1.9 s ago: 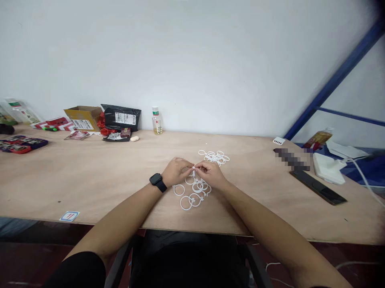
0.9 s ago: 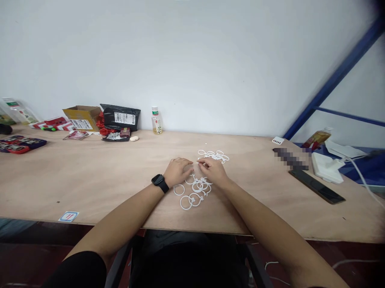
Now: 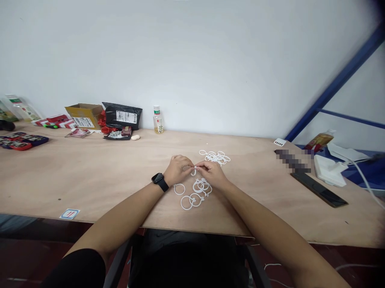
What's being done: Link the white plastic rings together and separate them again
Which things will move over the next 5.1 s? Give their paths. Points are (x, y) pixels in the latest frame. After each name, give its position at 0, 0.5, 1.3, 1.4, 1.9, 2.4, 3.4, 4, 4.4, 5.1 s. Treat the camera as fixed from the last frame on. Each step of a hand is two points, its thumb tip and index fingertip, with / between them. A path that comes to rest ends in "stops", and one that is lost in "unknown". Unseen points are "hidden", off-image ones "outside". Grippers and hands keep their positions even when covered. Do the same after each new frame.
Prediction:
white plastic ring: (194, 171) (197, 167) (199, 158) stops
white plastic ring: (198, 185) (198, 185) (198, 171) (198, 169) (195, 173) (196, 171) hidden hidden hidden hidden
white plastic ring: hidden hidden hidden hidden (198, 187) (198, 187) (194, 177) (197, 174) (199, 169) (196, 168)
left hand: (195, 168)/(194, 168) (193, 168)/(195, 165) (194, 169)/(195, 168) (194, 167)/(195, 166) (197, 167)/(195, 168) (196, 166)/(195, 166) (195, 181)/(193, 180) (197, 174)/(198, 166) (197, 169)/(198, 168) (196, 165)/(197, 165)

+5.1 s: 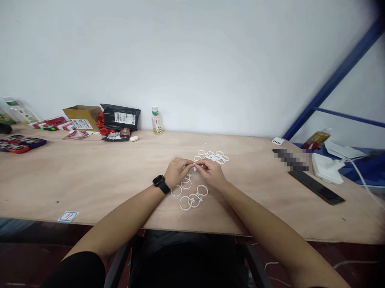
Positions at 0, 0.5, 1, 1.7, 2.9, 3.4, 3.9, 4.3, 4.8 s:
white plastic ring: (187, 179) (186, 178) (188, 174) (193, 173) hidden hidden hidden hidden hidden
white plastic ring: (186, 184) (186, 184) (186, 184) (186, 184) (190, 172) (193, 174) (197, 167) (197, 168) hidden
white plastic ring: (203, 190) (203, 190) (203, 190) (203, 190) (203, 190) (203, 190) (203, 190) (203, 188) (194, 170)
left hand: (195, 165)/(196, 165) (188, 172)/(192, 170) (188, 169)/(191, 169) (195, 169)/(194, 169) (192, 168)/(193, 168) (194, 169)/(194, 171) (194, 167)/(195, 164) (199, 187)/(202, 190) (193, 178)/(196, 169)
right hand: (197, 166)/(195, 166) (207, 160)/(204, 157) (195, 171)/(190, 169) (195, 167)/(194, 169) (196, 168)/(192, 167) (196, 167)/(194, 169) (201, 162)/(197, 164) (208, 157)/(206, 158) (201, 168)/(195, 167)

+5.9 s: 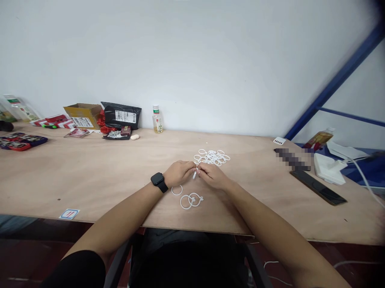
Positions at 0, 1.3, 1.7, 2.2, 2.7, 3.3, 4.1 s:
white plastic ring: (177, 189) (183, 178) stops
white plastic ring: (194, 199) (193, 199) (197, 189) (196, 172) (196, 169) (195, 167) hidden
left hand: (196, 170)/(195, 171) (182, 174)/(183, 173) (182, 170)/(185, 171) (190, 171)/(197, 168) (197, 168)/(196, 167) (195, 166)/(195, 166) (180, 169)/(182, 168)
right hand: (197, 170)/(199, 175) (190, 206)/(193, 195) (193, 181)/(192, 181) (197, 168)/(199, 172) (197, 166)/(195, 165) (196, 166)/(194, 164) (212, 156)/(209, 155)

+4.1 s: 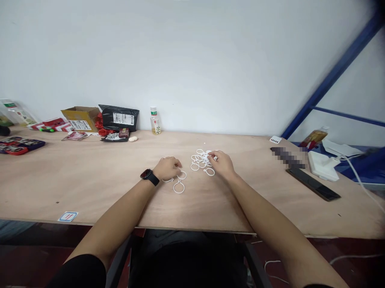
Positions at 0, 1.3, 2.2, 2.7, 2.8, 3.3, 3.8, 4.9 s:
white plastic ring: (181, 175) (192, 167) (192, 170) hidden hidden hidden hidden hidden
white plastic ring: (167, 179) (167, 179) (167, 179) (167, 179) (168, 178) (170, 175) (181, 174) (193, 168)
left hand: (179, 169)/(180, 168) (194, 167)/(191, 166) (193, 167)/(192, 168) (181, 171)/(184, 169) (174, 177)/(178, 174) (181, 174)/(174, 169) (191, 167)/(185, 168) (193, 168)/(192, 163)
right hand: (209, 156)/(207, 154) (194, 166)/(191, 166) (195, 166)/(192, 168) (204, 159)/(200, 154) (205, 158)/(203, 153) (196, 166)/(193, 164) (192, 171)/(190, 169) (194, 167)/(191, 167)

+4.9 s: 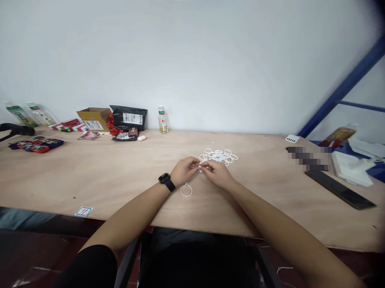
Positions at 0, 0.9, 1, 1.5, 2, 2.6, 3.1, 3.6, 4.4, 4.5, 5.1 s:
white plastic ring: (186, 190) (186, 190) (186, 190) (190, 182) (198, 171) (201, 170) hidden hidden hidden hidden hidden
pile of white plastic rings: (219, 157) (219, 157) (219, 157) (219, 157) (219, 157) (219, 157) (212, 160) (205, 161) (207, 158) stops
white plastic ring: hidden hidden hidden hidden hidden hidden hidden hidden (204, 179) (204, 179) (202, 171)
left hand: (200, 168)/(199, 163) (200, 166)/(198, 164) (199, 170)/(197, 168) (195, 179)/(191, 175) (200, 168)/(197, 166) (200, 168)/(199, 169) (199, 178)/(198, 168) (199, 182)/(198, 169) (196, 172)/(196, 169) (195, 175)/(198, 171) (195, 171)/(199, 173)
right hand: (201, 167)/(198, 167) (202, 167)/(199, 166) (207, 162)/(203, 162) (202, 168)/(199, 167) (199, 168)/(196, 167) (200, 167)/(199, 168) (221, 153)/(222, 146) (206, 163)/(206, 154) (219, 157)/(216, 156) (211, 163)/(209, 162) (201, 170)/(197, 170)

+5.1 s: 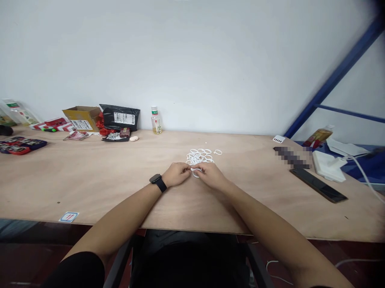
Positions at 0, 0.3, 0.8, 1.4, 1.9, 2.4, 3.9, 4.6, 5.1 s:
white plastic ring: (196, 171) (194, 171) (193, 173) (191, 172) (188, 173) hidden hidden hidden hidden
white plastic ring: hidden hidden hidden hidden hidden (214, 176) (189, 174) (177, 170) hidden
white plastic ring: hidden hidden hidden hidden hidden (202, 173) hidden (201, 172) (194, 168)
left hand: (190, 171)/(193, 173) (191, 168)/(192, 172) (188, 171)/(193, 172) (187, 168)/(192, 172) (186, 167)/(191, 172) (175, 166)/(178, 167) (186, 168)/(191, 172) (175, 167)/(178, 167) (182, 163)/(188, 162)
right hand: (196, 171)/(191, 170) (195, 169)/(191, 169) (194, 171)/(187, 169) (192, 171)/(190, 171) (191, 173)/(190, 172) (210, 167)/(204, 166) (192, 172)/(191, 172) (199, 169)/(196, 166) (196, 173)/(193, 173)

